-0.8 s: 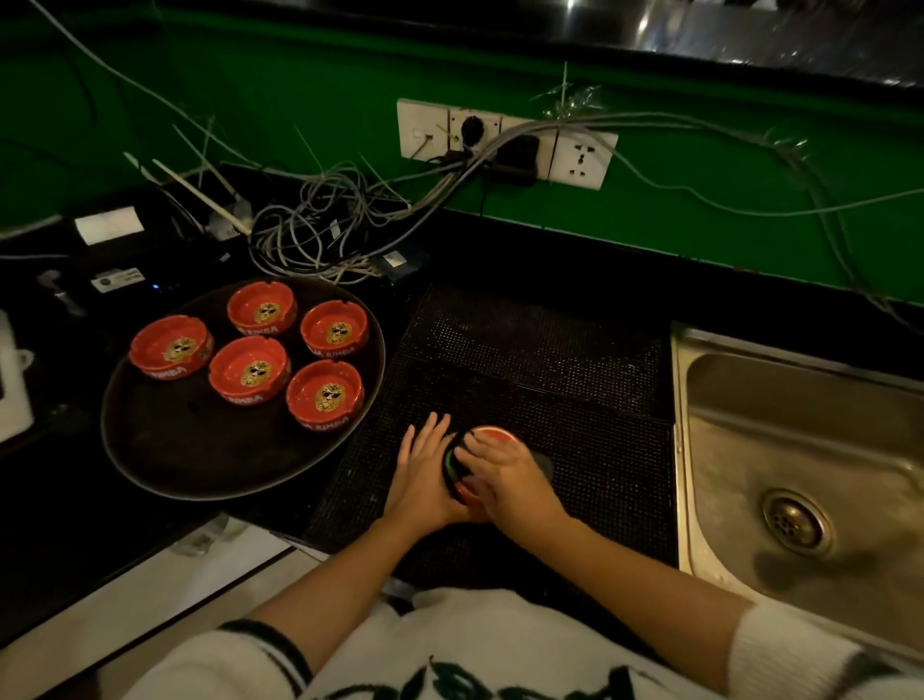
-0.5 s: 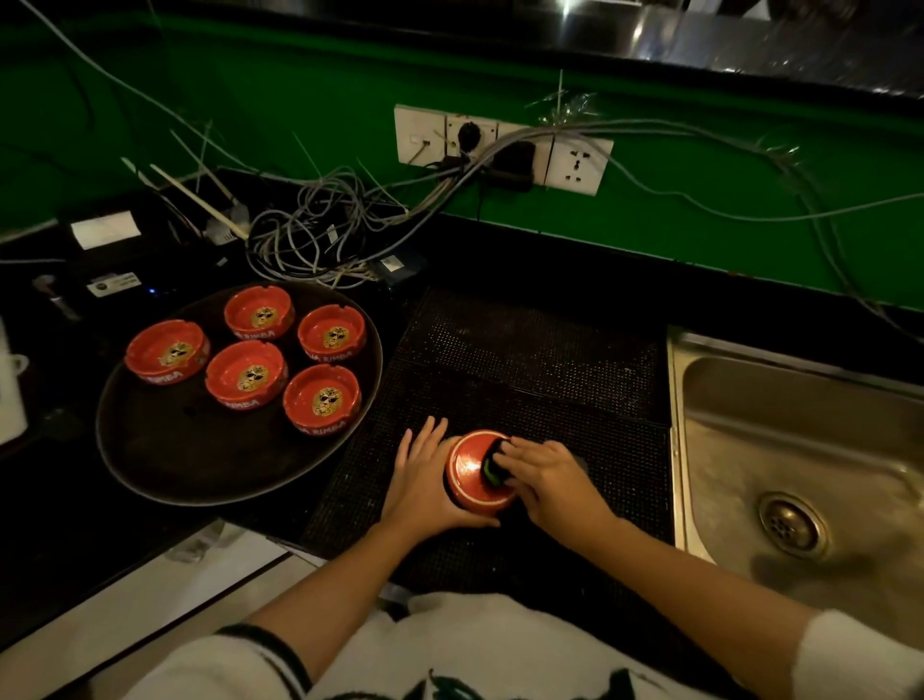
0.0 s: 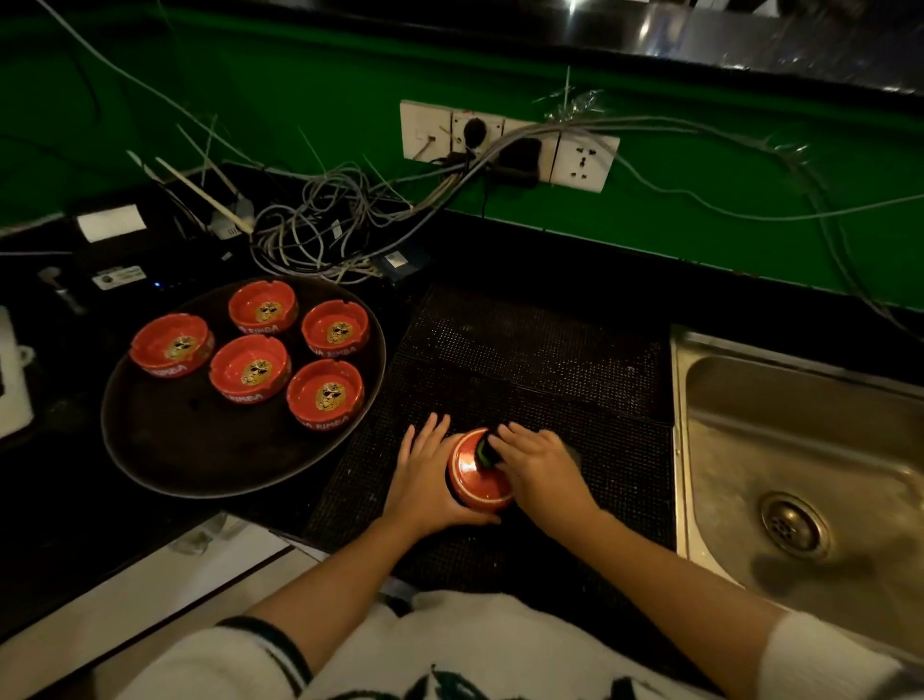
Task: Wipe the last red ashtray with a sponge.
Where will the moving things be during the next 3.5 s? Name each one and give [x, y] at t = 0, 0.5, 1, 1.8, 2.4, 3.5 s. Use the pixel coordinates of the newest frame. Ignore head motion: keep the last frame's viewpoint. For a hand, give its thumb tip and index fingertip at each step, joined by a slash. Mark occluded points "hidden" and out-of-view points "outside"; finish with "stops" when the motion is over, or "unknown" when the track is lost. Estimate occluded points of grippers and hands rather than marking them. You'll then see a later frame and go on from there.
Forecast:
red ashtray: [481, 469] [490, 468] [512, 444] [504, 474] [480, 467] [207, 434]
dark green sponge cloth: [491, 450] [579, 461] [623, 480] [627, 482] [627, 482] [632, 504]
left hand: [500, 520]/[468, 426] [503, 520]/[463, 420] [534, 487]/[503, 392] [461, 456]/[555, 462] [479, 515]/[498, 421] [247, 449]/[162, 412]
right hand: [506, 479]/[498, 446] [583, 488]/[581, 453] [620, 500]/[624, 476] [620, 503]/[621, 477] [620, 501]/[635, 466] [474, 466]/[498, 443]

